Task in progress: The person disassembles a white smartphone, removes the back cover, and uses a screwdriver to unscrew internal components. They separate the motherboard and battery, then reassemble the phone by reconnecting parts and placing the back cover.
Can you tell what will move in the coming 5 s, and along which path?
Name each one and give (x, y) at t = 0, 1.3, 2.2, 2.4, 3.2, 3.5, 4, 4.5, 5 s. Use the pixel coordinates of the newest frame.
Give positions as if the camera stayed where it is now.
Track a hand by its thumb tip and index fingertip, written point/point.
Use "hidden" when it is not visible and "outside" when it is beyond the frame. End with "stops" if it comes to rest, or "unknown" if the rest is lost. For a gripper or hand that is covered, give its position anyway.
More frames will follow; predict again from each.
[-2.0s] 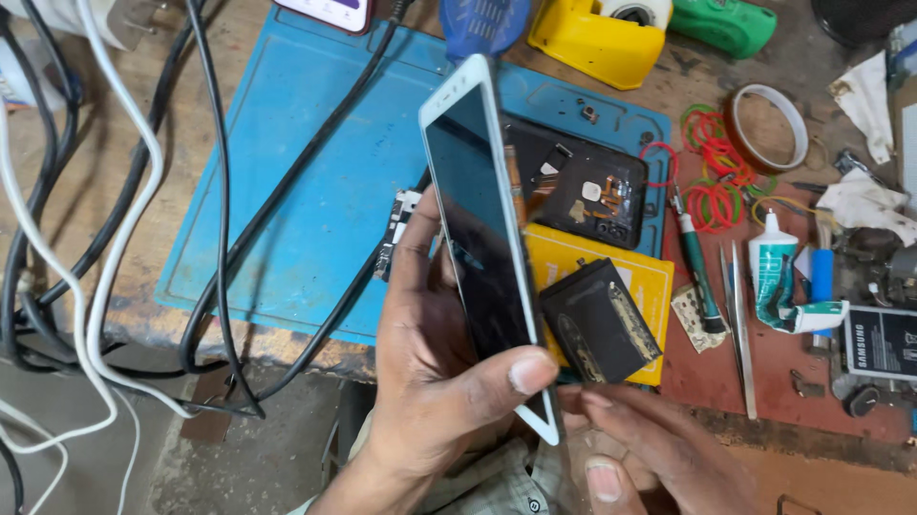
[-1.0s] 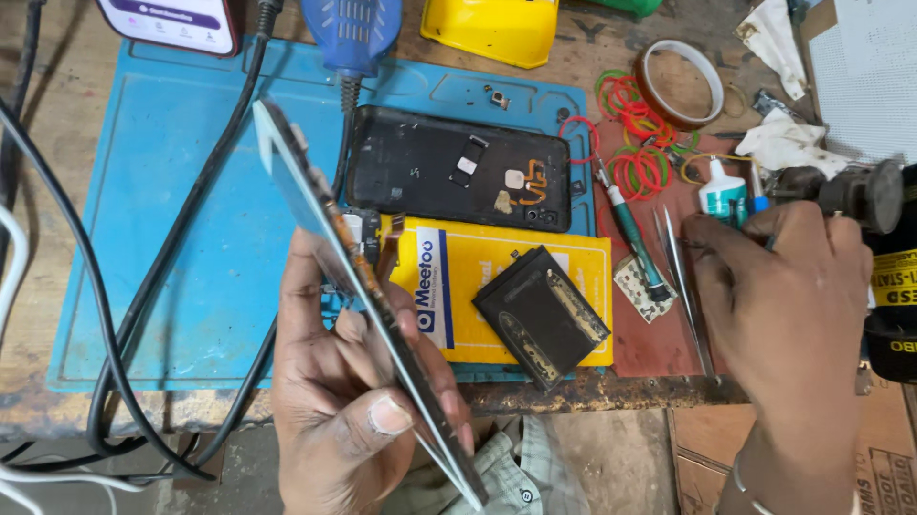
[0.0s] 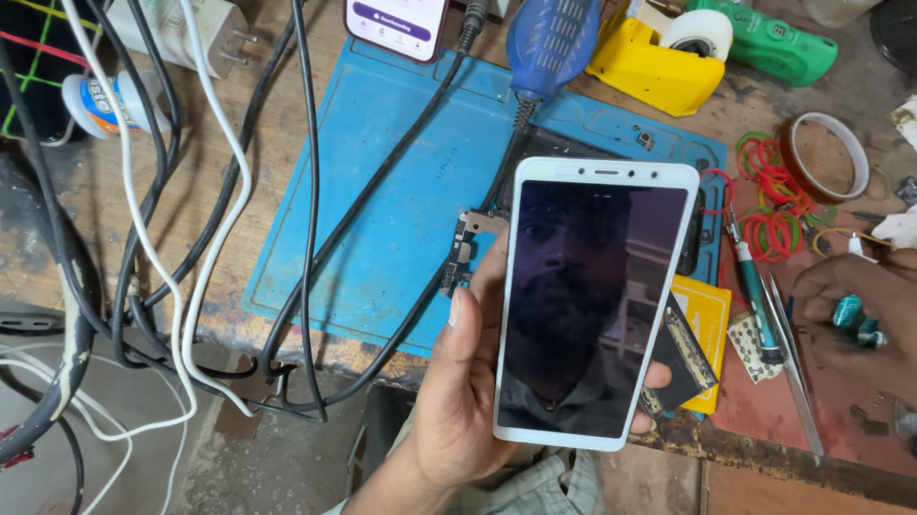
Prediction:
white smartphone: (587, 303) (580, 300) (566, 296) (552, 291) (546, 281) (563, 333) (541, 426) stops
small thin metal blade: hidden hidden (756, 384) (696, 390) (638, 419) (700, 406) (649, 399) (644, 393) (637, 389)
left hand: (451, 290)/(544, 213) (406, 277)/(541, 206) (443, 279)/(583, 245) (437, 283)/(580, 255) (445, 283)/(563, 230) (460, 334)/(547, 267) (453, 403)/(565, 360) (452, 404)/(566, 364) (454, 418)/(554, 362)
right hand: (823, 341)/(806, 293) (813, 344)/(797, 297) (748, 414)/(777, 363) (693, 417)/(682, 377) (656, 446)/(657, 415) (700, 421)/(687, 409) (675, 439)/(678, 419) (668, 423)/(680, 404) (636, 420)/(661, 403)

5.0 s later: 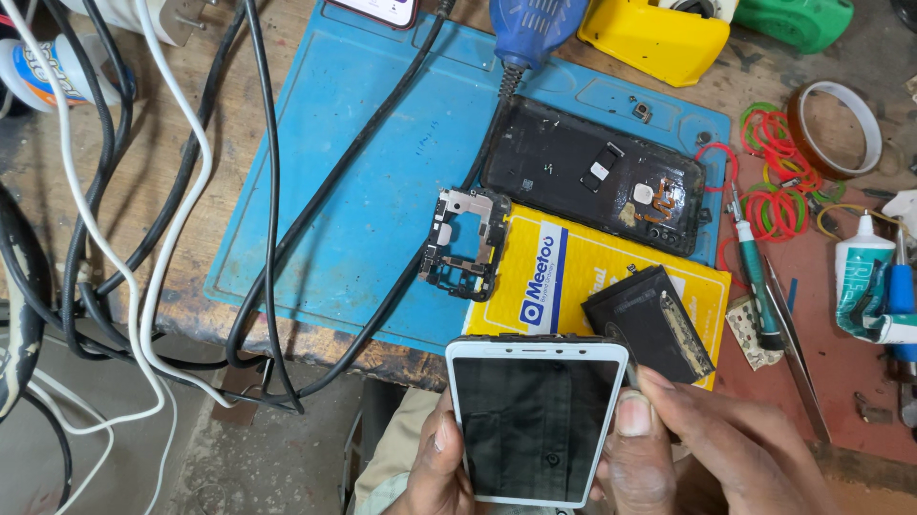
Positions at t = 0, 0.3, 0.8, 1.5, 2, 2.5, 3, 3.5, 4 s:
white smartphone: (533, 421) (529, 427) outside outside outside outside outside outside outside
small thin metal blade: (632, 376) (626, 391) outside outside outside (488, 513) (491, 509) outside outside
left hand: (440, 408)/(547, 349) (437, 414)/(566, 378) outside/(480, 495) outside/(458, 491) outside/(464, 485) outside/(460, 488) (433, 506)/(464, 486) outside/(467, 493) outside/(469, 498)
right hand: (630, 407)/(656, 390) (637, 426)/(655, 407) outside/(573, 503) outside outside/(507, 508) outside/(501, 505) outside/(505, 497) outside/(506, 504) outside/(507, 511)

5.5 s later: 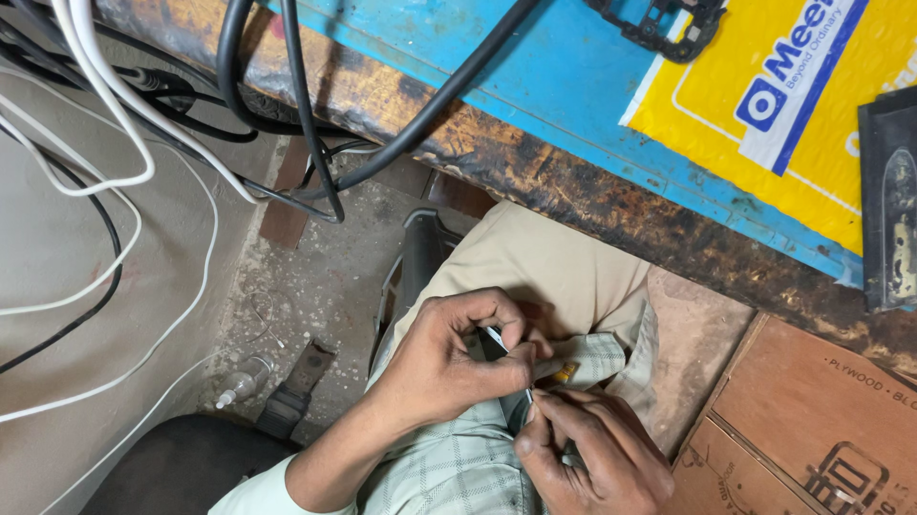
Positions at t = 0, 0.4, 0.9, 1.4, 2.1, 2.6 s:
right hand: (538, 413)/(549, 392) (546, 419)/(550, 402) (531, 390)/(545, 376) (534, 405)/(546, 384) (542, 434)/(552, 414) (543, 431)/(554, 406)

